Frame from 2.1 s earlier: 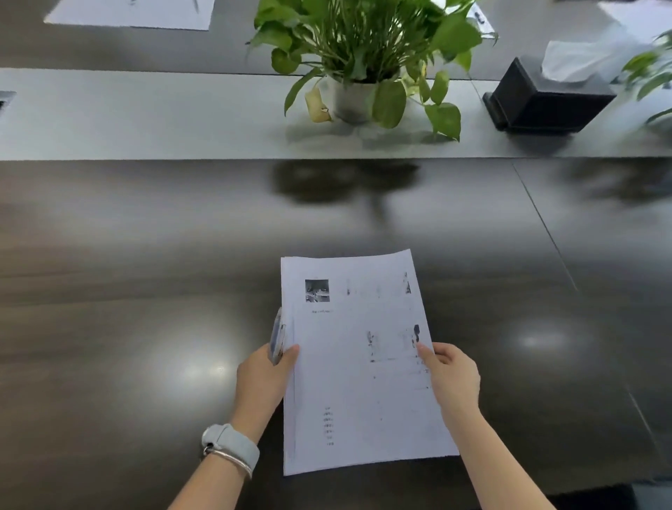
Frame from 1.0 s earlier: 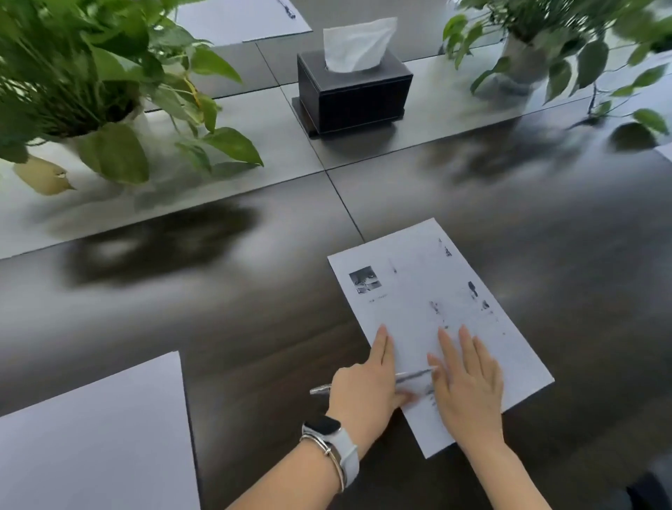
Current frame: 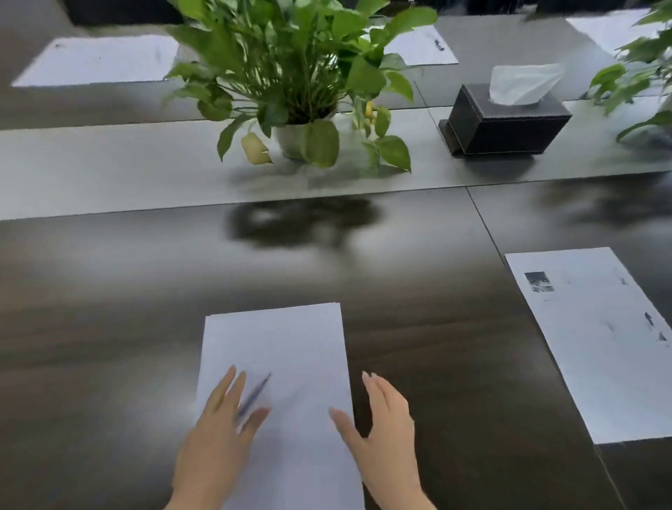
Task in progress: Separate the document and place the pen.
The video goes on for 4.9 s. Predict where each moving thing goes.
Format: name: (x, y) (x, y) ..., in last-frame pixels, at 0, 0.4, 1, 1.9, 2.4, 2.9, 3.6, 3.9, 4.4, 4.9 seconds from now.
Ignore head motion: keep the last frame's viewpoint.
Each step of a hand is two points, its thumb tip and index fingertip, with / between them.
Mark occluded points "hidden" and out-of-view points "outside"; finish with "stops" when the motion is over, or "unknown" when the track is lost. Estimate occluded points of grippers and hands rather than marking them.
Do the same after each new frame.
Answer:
printed sheet with one small photo: (604, 336) (604, 336) (604, 336) (620, 339) (623, 341) (587, 340) stops
blank white sheet: (281, 415) (272, 423) (363, 402) (484, 359) (489, 359) (490, 352) stops
clear ballpoint pen: (244, 408) (198, 459) (334, 422) (458, 369) (461, 371) (452, 392) (448, 350) (449, 352) (445, 358) (445, 358)
clear ballpoint pen: (242, 410) (193, 462) (331, 423) (456, 368) (460, 371) (440, 356) (219, 388) (188, 410) (177, 418) (174, 425)
left hand: (268, 401)/(247, 362) (243, 461)/(193, 390) (386, 448)/(359, 357) (503, 391)/(484, 325) (513, 393)/(491, 329) (461, 343)/(478, 347) (248, 371)/(253, 371) (214, 393)/(227, 390) (204, 403)/(217, 405) (199, 412)/(211, 407)
right hand: (329, 404)/(360, 365) (310, 415)/(342, 379) (426, 369)/(422, 374) (579, 352)/(594, 332) (584, 346)/(605, 331) (444, 371)/(445, 370) (448, 344)/(451, 342) (442, 349)/(453, 341) (435, 375)/(455, 344) (430, 365)/(451, 340)

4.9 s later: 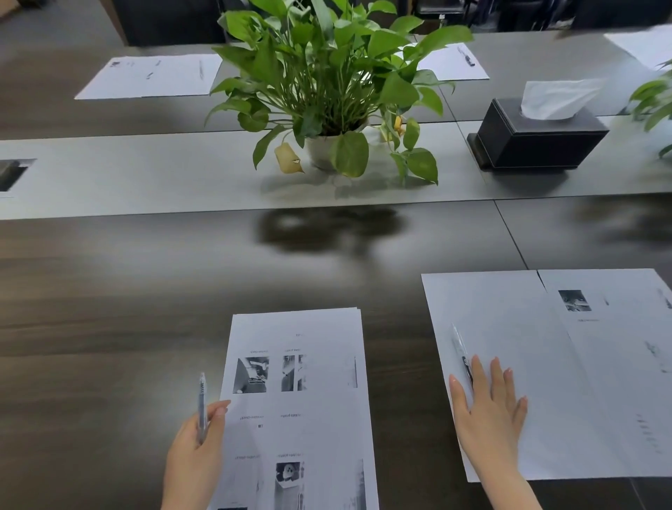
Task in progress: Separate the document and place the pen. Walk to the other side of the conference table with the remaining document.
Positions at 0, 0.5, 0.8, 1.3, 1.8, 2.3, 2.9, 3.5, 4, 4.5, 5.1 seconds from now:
printed sheet with several photos: (297, 413) (297, 413) (290, 423) (257, 491) outside hidden hidden hidden outside outside outside
clear ballpoint pen: (203, 415) (196, 427) (205, 407) outside outside hidden hidden hidden outside outside outside
left hand: (226, 404)/(236, 401) (216, 416)/(217, 400) (216, 422)/(223, 418) (162, 509)/(172, 489) outside unknown
right hand: (453, 377)/(476, 353) (347, 416)/(369, 383) (339, 427)/(358, 402) (306, 487)/(322, 481) outside unknown

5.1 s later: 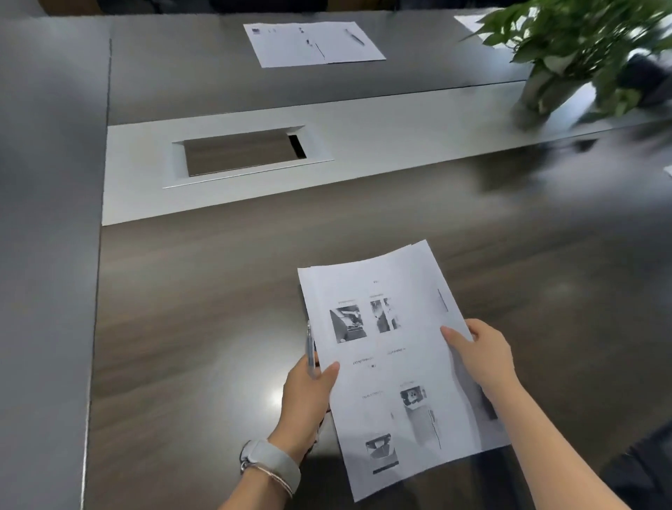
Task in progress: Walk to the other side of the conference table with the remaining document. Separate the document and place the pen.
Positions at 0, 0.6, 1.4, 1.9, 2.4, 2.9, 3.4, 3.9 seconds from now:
printed sheet with several photos: (397, 358) (430, 300) (518, 295) (514, 304) stops
blank white sheet: hidden (366, 325) (405, 322) (411, 327) (410, 339) (413, 342) (420, 338) (420, 338)
clear ballpoint pen: (312, 360) (340, 309) (400, 357) (408, 364) (412, 383) (417, 386) (372, 342) (380, 347)
left hand: (335, 361)/(340, 359) (350, 305)/(351, 322) (397, 351)/(395, 323) (390, 359)/(408, 317) (392, 398)/(405, 342) (410, 394)/(408, 347) (392, 326)/(389, 320) (325, 404)/(315, 385)
right hand: (445, 325)/(447, 328) (421, 319)/(430, 288) (504, 306)/(509, 284) (507, 313)/(506, 291) (515, 313)/(509, 292) (513, 309)/(516, 288) (381, 367)/(373, 348) (385, 360)/(383, 355)

